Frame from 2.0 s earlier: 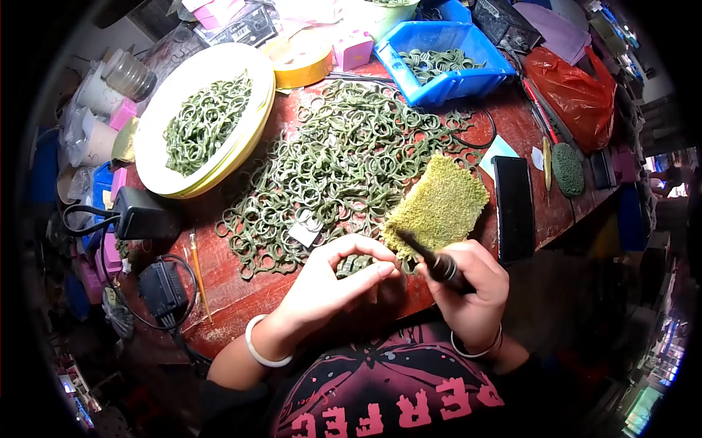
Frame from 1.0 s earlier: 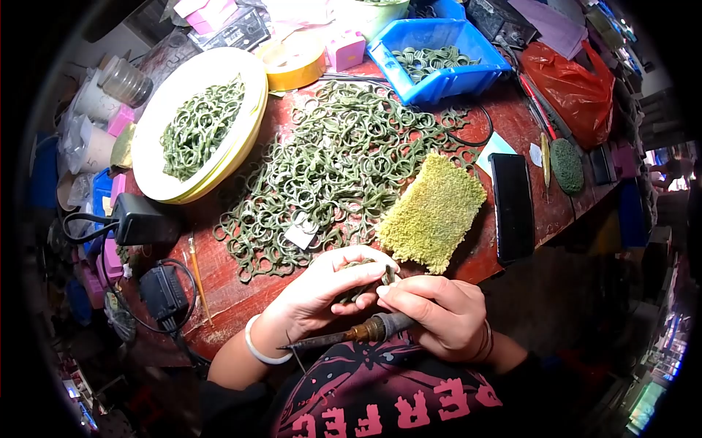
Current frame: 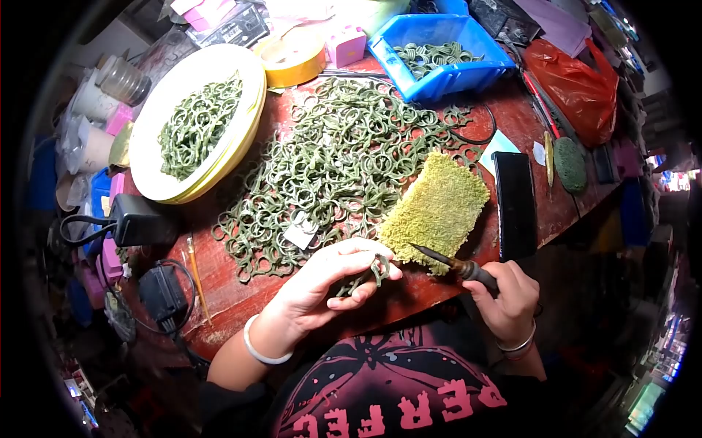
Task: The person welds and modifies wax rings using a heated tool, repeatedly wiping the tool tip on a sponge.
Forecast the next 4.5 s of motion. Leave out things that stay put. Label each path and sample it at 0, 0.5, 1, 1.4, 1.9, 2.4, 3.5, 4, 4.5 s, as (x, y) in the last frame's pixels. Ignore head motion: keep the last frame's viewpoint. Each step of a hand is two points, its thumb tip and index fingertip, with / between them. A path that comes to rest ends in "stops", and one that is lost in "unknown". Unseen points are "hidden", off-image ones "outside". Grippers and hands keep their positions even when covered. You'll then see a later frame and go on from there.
soldering iron: (468, 270) (464, 268) (455, 273) (451, 273) (450, 273) (450, 273) (445, 277) stops
right hand: (462, 282)/(484, 273) (458, 281)/(482, 273) (445, 285)/(467, 275) (440, 285)/(462, 273) (439, 285)/(461, 273) (439, 285)/(461, 273) (434, 290)/(458, 278) stops

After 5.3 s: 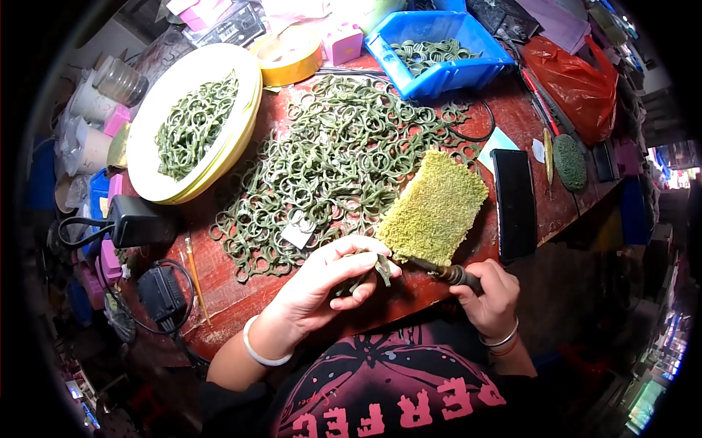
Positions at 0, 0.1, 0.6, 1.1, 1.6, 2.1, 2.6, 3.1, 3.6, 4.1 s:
soldering iron: (455, 275) (446, 278) (444, 277) (443, 276) (445, 281) (391, 311) (412, 302) (470, 268) (438, 275) hidden
left hand: (366, 258)/(381, 250) (366, 256)/(381, 249) (366, 257)/(381, 250) (366, 256)/(381, 249) (372, 262)/(388, 248) (379, 268)/(389, 255) (370, 265)/(383, 253) (353, 252)/(378, 253) stops
right hand: (445, 287)/(468, 277) (439, 291)/(460, 280) (434, 289)/(458, 277) (434, 289)/(458, 279) (420, 290)/(441, 276) (414, 303)/(402, 282) (422, 303)/(417, 278) (460, 280)/(478, 263) (433, 286)/(449, 270) unknown

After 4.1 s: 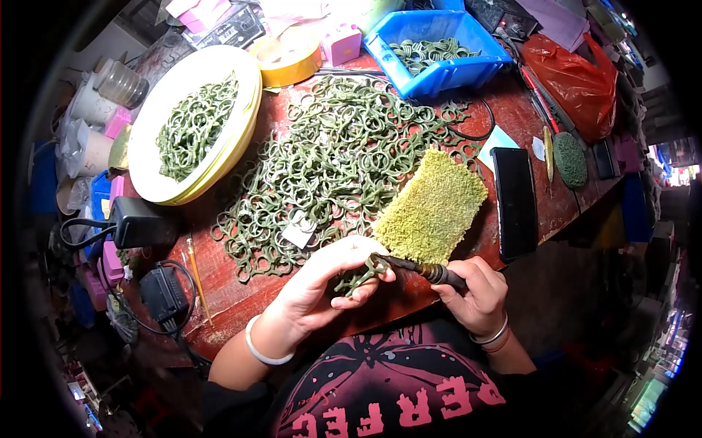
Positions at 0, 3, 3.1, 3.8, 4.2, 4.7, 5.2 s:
soldering iron: hidden (460, 279) (479, 281) (482, 272) stops
large pile of green wax rings: (324, 172) (324, 172) (324, 172) (333, 155) (344, 155) (332, 159) (332, 150)
left hand: (357, 252)/(378, 252) outside (433, 225)/(479, 213) (395, 205)/(425, 199) (467, 152)/(493, 133) (420, 159)/(433, 139) (435, 175)/(473, 164)

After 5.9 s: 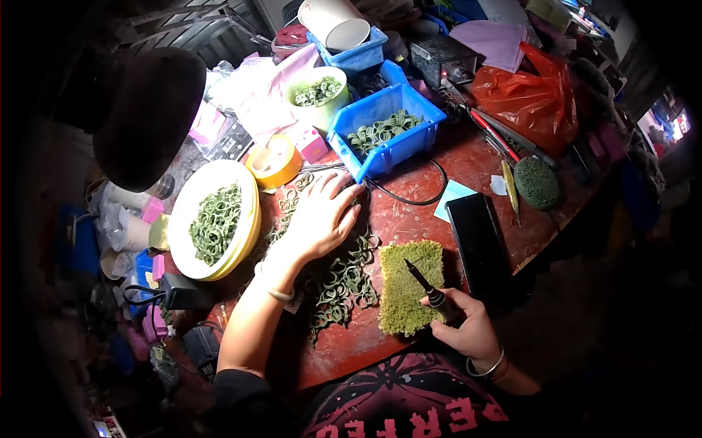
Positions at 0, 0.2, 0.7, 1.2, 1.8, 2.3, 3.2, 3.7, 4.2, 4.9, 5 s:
soldering iron: (438, 299) (425, 294) (402, 281) (399, 280) (393, 282) (422, 301) (419, 308) (398, 321) stops
yellow-green sponge: (410, 287) (402, 282) (379, 272) (379, 272) (372, 266) (376, 260) stops
large pile of green wax rings: (327, 257) (320, 256) (287, 269) stops
green wax ring: hidden hidden hidden hidden (340, 340) (332, 307) (354, 334) (338, 319) stops
left hand: (353, 207)/(358, 187) (344, 234)/(349, 218) (312, 284)/(304, 273) (320, 285)/(309, 284) (331, 330)/(342, 323) (319, 298)/(339, 298) (346, 320)/(359, 324) (327, 303)/(344, 310) stops
right hand: (433, 323)/(427, 302) (423, 318)/(417, 296) (400, 312)/(396, 283) (396, 309)/(395, 278) (389, 307)/(391, 275) (426, 312)/(434, 297) (414, 319)/(430, 308) (391, 333)/(412, 320) stops

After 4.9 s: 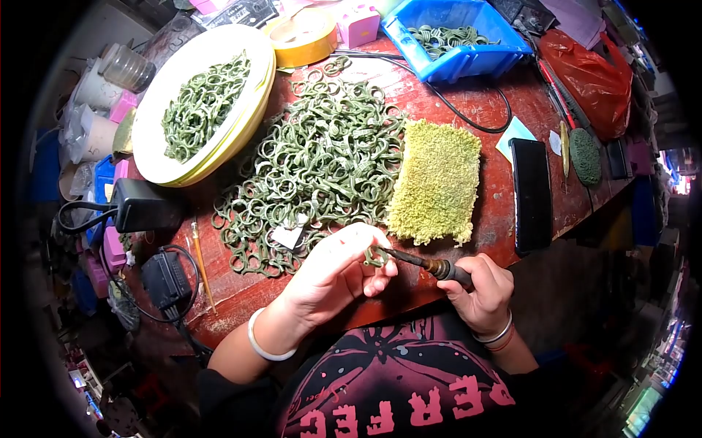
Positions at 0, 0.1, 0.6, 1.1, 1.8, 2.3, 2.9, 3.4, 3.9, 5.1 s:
soldering iron: (441, 269) (442, 269) (427, 286) (397, 320) (454, 268) (450, 268) (448, 268) (464, 266) (452, 270) (474, 257)
green wax ring: (375, 256) (375, 256) (404, 266) (402, 271) (388, 261) (389, 263) (389, 263) (390, 263) (390, 263) (380, 265)
left hand: (364, 231)/(381, 246) (363, 230)/(381, 245) (387, 266)/(398, 247) (384, 259)/(395, 249) (370, 245)/(386, 239) (372, 245)/(386, 241) (373, 248)/(389, 242) (372, 248)/(389, 239) (373, 248)/(388, 239) (365, 248)/(389, 244)
right hand: (433, 283)/(458, 271) (433, 284)/(459, 272) (416, 291)/(433, 270) (425, 304)/(419, 283) (447, 281)/(468, 269) (443, 281)/(466, 269) (442, 282)/(465, 270) (458, 273)/(481, 264) (445, 283)/(467, 270) (461, 270)/(482, 263)

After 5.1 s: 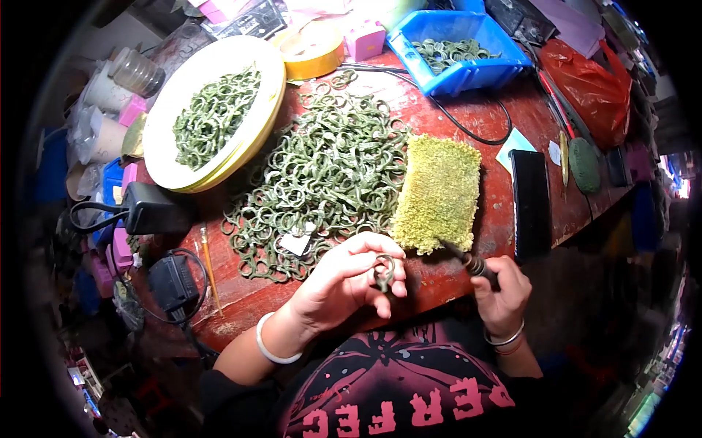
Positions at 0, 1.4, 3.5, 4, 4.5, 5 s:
soldering iron: (474, 265) (477, 251) (476, 252) stops
green wax ring: hidden hidden (311, 229) (302, 230) (326, 218) (335, 216)
left hand: (370, 255)/(392, 251) (329, 222)/(323, 215) (332, 233)/(321, 221) (319, 225)/(314, 215) (325, 222)/(323, 208) (319, 219)/(325, 206)
right hand: (461, 277)/(481, 270) (472, 263)/(494, 261) stops

